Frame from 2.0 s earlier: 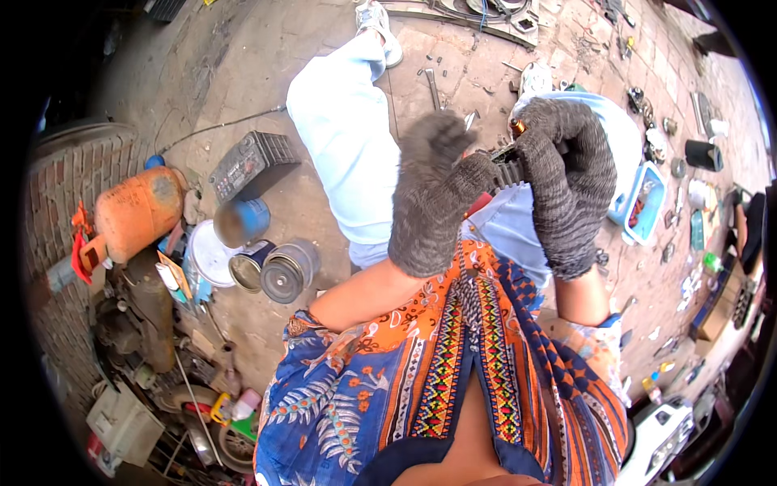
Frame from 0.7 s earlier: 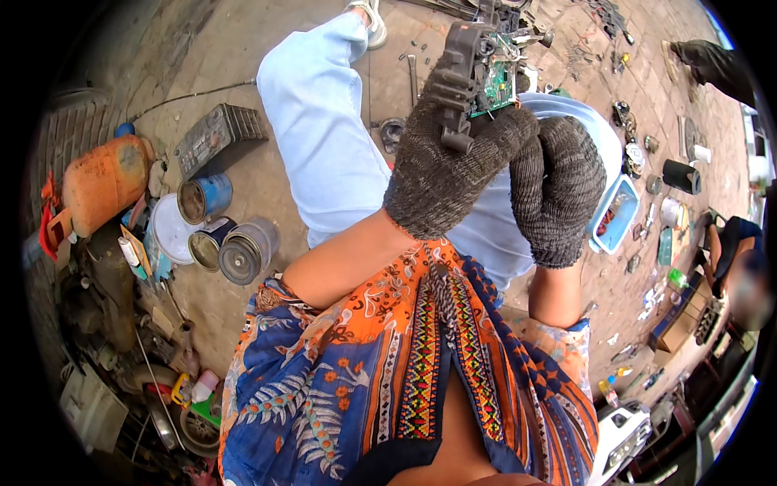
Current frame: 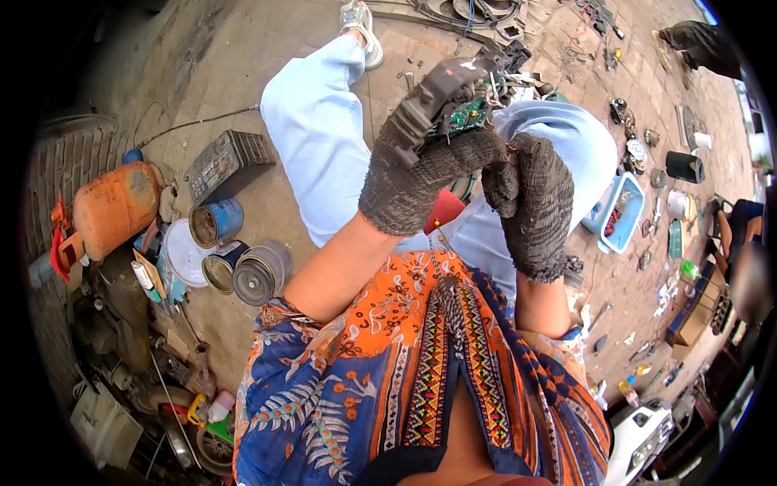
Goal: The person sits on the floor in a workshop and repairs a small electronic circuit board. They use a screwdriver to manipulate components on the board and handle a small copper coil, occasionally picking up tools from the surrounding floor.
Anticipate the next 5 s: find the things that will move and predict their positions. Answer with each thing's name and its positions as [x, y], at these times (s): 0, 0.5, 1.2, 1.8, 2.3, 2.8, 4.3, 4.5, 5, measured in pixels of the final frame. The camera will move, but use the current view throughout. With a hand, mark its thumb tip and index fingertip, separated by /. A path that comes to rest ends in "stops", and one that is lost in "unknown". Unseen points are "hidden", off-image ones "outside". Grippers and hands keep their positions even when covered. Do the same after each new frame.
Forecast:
black housing with green circuit board: [455, 100] [465, 93] [539, 112] [471, 78] [501, 74] [528, 94] [541, 101] [536, 93] [517, 77]
coiled copper wire: [507, 146] [504, 140] [498, 131] [494, 124] [484, 107] [494, 121] [510, 130] [521, 139] [522, 113]
left hand: [491, 146]/[472, 79] [478, 136]/[509, 136] [515, 150]/[509, 117] [480, 126]/[490, 106] [478, 126]/[477, 92] [488, 129]/[473, 82] [497, 154]/[489, 97] [502, 156]/[509, 105] [496, 132]/[502, 84]
right hand: [522, 145]/[508, 179] [496, 158]/[484, 149] [545, 142]/[538, 189] [485, 144]/[507, 128] [479, 139]/[490, 120] [484, 158]/[485, 128] [494, 172]/[502, 146] [510, 169]/[506, 164] [499, 134]/[515, 117]

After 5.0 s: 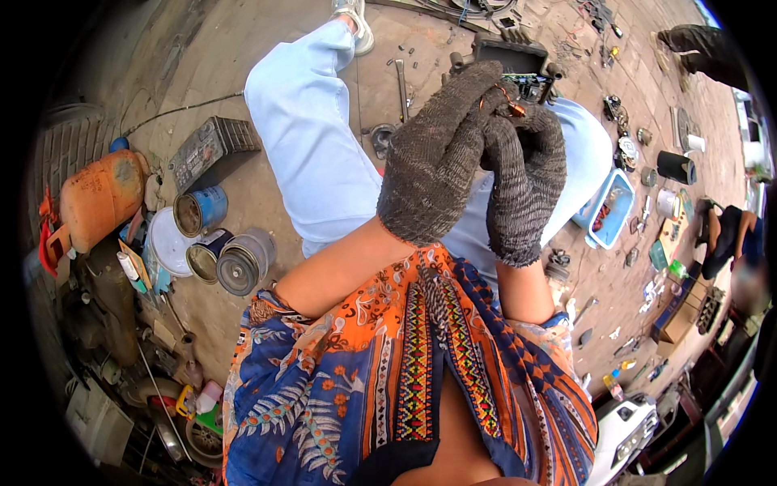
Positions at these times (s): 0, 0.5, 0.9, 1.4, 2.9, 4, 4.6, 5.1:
black housing with green circuit board: [510, 69] [489, 64] [501, 68] [465, 121] [432, 193] [472, 313] hidden hidden
coiled copper wire: [514, 107] [509, 109] [496, 121] [472, 125] [448, 168] [484, 287] [447, 237] [444, 212]
left hand: [485, 125]/[494, 76] [468, 123]/[472, 90] [473, 134]/[504, 103] [461, 129]/[473, 111] [436, 172]/[462, 145] [474, 281]/[519, 239] [425, 225]/[480, 194] [430, 222]/[480, 171]
right hand: [488, 127]/[506, 111] [488, 127]/[493, 113] [478, 144]/[490, 128] [471, 145]/[483, 130] [469, 189]/[449, 166] [449, 275]/[458, 242] [450, 270]/[453, 246] [448, 264]/[450, 202]

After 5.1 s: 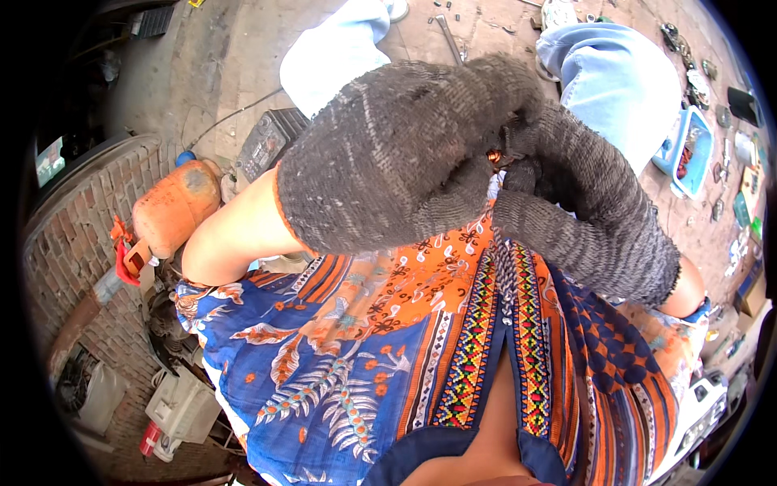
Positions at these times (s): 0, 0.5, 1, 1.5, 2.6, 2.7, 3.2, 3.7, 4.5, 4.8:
black housing with green circuit board: hidden hidden [514, 231] hidden [534, 176] [549, 174] [522, 166] [531, 80] [517, 96] [472, 31]
coiled copper wire: [494, 157] [515, 202] [532, 215] [513, 171] [584, 135] [568, 137] [559, 116] [551, 140] [530, 65] [528, 66]
left hand: [480, 171]/[528, 96] [473, 186]/[534, 110] [455, 222]/[528, 152] [474, 167]/[535, 118] [491, 178]/[533, 120] [510, 173]/[542, 120] [517, 120]/[527, 99] [501, 160]/[518, 124] [494, 91]/[491, 64] [482, 87]/[486, 61]
right hand: [510, 225]/[501, 142] [496, 265]/[476, 200] [629, 322]/[626, 303] [533, 249]/[528, 185] [703, 114]/[684, 154] [698, 118]/[677, 139] [536, 203]/[548, 176] [554, 199]/[572, 120] [581, 41]/[564, 9] [602, 40]/[587, 4]

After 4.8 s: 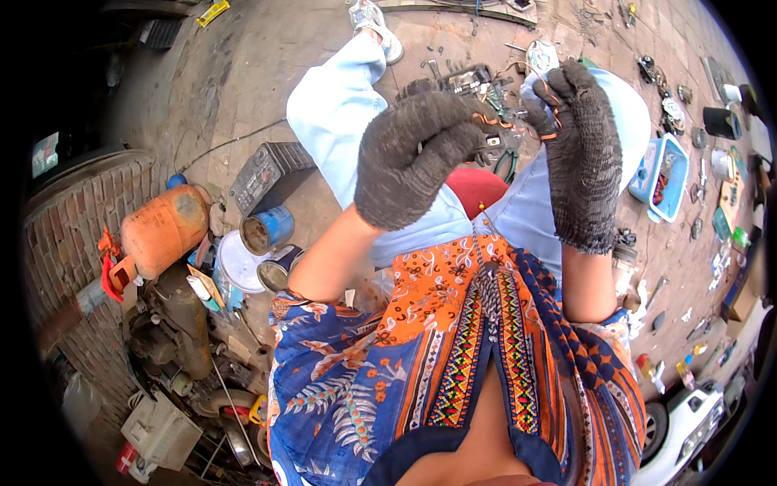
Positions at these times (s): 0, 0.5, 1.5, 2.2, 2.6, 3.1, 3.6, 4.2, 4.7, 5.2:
black housing with green circuit board: [467, 97] [565, 63] [624, 45] [629, 68] [622, 65] [565, 74] [568, 69] [447, 106] [429, 104] [454, 114]
coiled copper wire: [507, 124] [525, 122] [564, 118] [560, 181] [590, 116] [578, 122] [569, 127] [518, 147] [529, 118] [504, 185]
left hand: [472, 142]/[476, 121] [488, 139]/[478, 93] [548, 191]/[549, 174] [559, 137]/[610, 192] [582, 175]/[588, 136] [544, 174]/[554, 117] [492, 189]/[458, 94] [440, 109]/[446, 98] [442, 119]/[435, 97] [478, 131]/[447, 87]
right hand: [567, 98]/[558, 66] [532, 105]/[585, 28] [697, 78]/[614, 11] [691, 126]/[656, 63] [691, 119]/[645, 59] [631, 82]/[597, 70] [627, 78]/[564, 35] [514, 103]/[517, 90] [504, 113]/[489, 105] [480, 171]/[477, 141]

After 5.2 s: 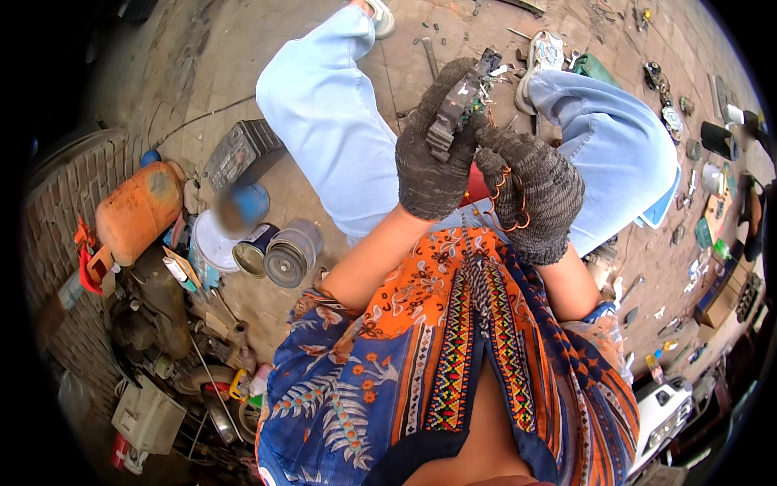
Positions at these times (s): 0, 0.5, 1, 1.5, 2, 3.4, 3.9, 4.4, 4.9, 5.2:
black housing with green circuit board: [461, 103] [450, 91] [462, 97] [436, 116] [438, 130] [438, 112] [474, 110] [429, 89] [413, 80] [442, 72]
coiled copper wire: [506, 182] [526, 101] [422, 186] [470, 148] [518, 113] [526, 89] [542, 88] [551, 135] [568, 116] [576, 96]
left hand: [484, 124]/[457, 74] [451, 107]/[455, 83] [461, 134]/[452, 98] [386, 135]/[449, 93] [403, 116]/[457, 89] [436, 141]/[444, 87] [469, 127]/[465, 67] [362, 84]/[415, 39] [393, 53]/[424, 47] [438, 68]/[441, 68]
right hand: [481, 165]/[482, 133] [555, 85]/[526, 103] [464, 178]/[442, 149] [454, 210]/[437, 187] [522, 126]/[525, 89] [558, 76]/[559, 46] [553, 93]/[533, 69] [619, 124]/[579, 116] [596, 106]/[578, 98] [577, 111]/[559, 104]

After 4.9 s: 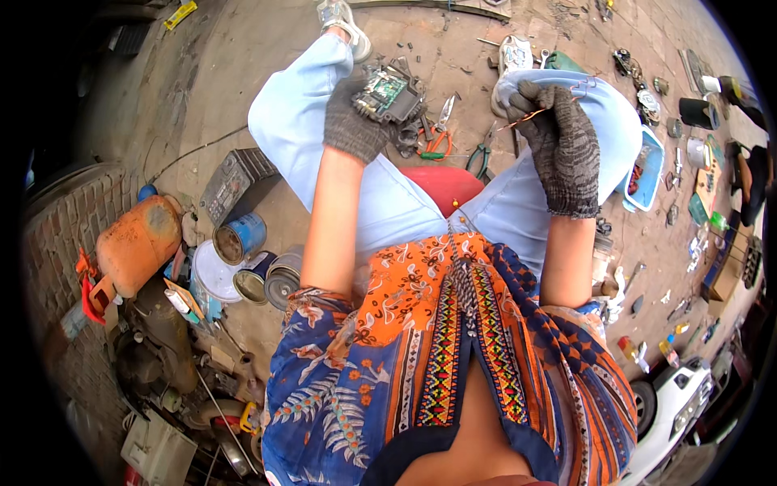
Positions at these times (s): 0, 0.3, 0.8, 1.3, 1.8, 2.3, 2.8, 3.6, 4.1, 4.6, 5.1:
black housing with green circuit board: [391, 97] [423, 87] [433, 102] [438, 94] stops
coiled copper wire: [534, 113] [545, 94] [493, 123] [445, 154] [454, 164] [394, 130] [398, 144] [401, 171] [402, 192] [473, 154] [509, 143]
left hand: [368, 73]/[398, 65] [418, 84]/[421, 83] [432, 105]/[428, 98] [425, 156]/[437, 127] [426, 168]/[433, 146] [398, 136]/[397, 99] [384, 141]/[400, 109] [410, 202]/[428, 192] [372, 208]/[377, 197] [435, 171]/[443, 163] [450, 190]/[461, 176]
right hand: [561, 98]/[543, 94] [546, 107]/[529, 104] [488, 150]/[485, 118] [455, 179]/[445, 165] [477, 180]/[461, 170] [472, 173]/[465, 152] [464, 207]/[452, 188] [484, 151]/[472, 129] [445, 189]/[426, 170] [509, 177]/[479, 150] [492, 163]/[493, 141]

